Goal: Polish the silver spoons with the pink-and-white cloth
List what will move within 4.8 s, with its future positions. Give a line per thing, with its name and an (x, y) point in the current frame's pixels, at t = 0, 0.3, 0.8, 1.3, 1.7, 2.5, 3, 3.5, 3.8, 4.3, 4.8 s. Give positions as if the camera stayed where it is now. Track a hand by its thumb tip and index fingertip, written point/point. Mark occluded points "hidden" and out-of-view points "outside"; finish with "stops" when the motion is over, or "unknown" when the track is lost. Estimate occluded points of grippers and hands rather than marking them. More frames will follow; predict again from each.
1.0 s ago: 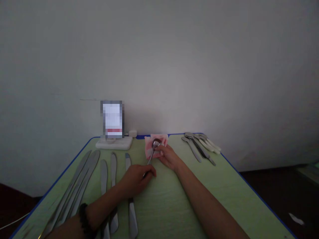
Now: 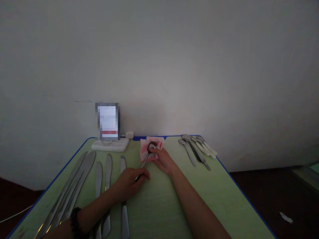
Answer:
right hand: (150, 150)/(150, 145) (150, 150)/(149, 145) (149, 150)/(149, 145) (153, 141)/(150, 144) (156, 139)/(150, 144) (151, 144)/(149, 146) (151, 146)/(149, 146) (149, 146)/(147, 147) (151, 144)/(148, 144) (150, 146)/(148, 145) (149, 146)/(148, 149)

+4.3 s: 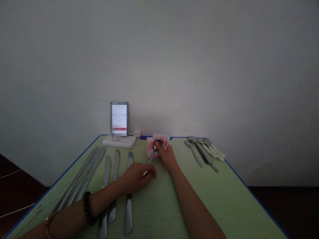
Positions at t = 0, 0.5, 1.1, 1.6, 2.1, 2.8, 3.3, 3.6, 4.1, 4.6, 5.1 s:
left hand: (150, 172)/(154, 176) (150, 173)/(155, 177) (150, 171)/(154, 176) (150, 171)/(154, 175) (149, 171)/(155, 176) (150, 171)/(155, 176) (151, 171)/(155, 173) (151, 163)/(155, 165) stops
right hand: (155, 143)/(153, 143) (155, 143)/(153, 146) (160, 140)/(155, 139) (163, 139)/(152, 140) (164, 139)/(151, 140) (158, 142)/(155, 142) (174, 136)/(161, 134) (174, 138)/(165, 135) (170, 140)/(163, 135) (170, 139)/(163, 135) (165, 141)/(162, 140)

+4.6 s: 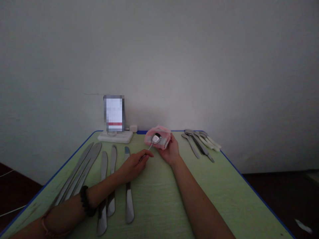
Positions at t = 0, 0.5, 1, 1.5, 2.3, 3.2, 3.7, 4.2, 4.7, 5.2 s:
left hand: (149, 156)/(152, 156) (149, 157)/(153, 157) (149, 157)/(153, 157) (148, 157)/(153, 157) (149, 158)/(153, 160) (150, 164)/(157, 163) (151, 164)/(155, 165) stops
right hand: (168, 132)/(160, 129) (162, 134)/(160, 133) (161, 136)/(160, 135) (161, 137)/(159, 134) (155, 139)/(155, 135) (165, 131)/(160, 129) (169, 129)/(159, 128) stops

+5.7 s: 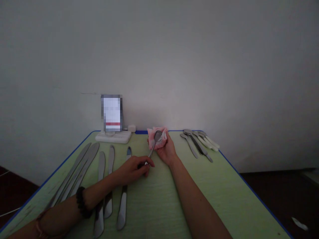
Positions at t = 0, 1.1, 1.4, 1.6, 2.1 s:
pink-and-white cloth: (157, 137) (157, 138) (149, 139) (152, 137) (157, 136)
right hand: (165, 130)/(156, 128) (164, 129)/(157, 128) (157, 132)/(151, 136) (158, 132)/(153, 133) (160, 133)/(159, 130)

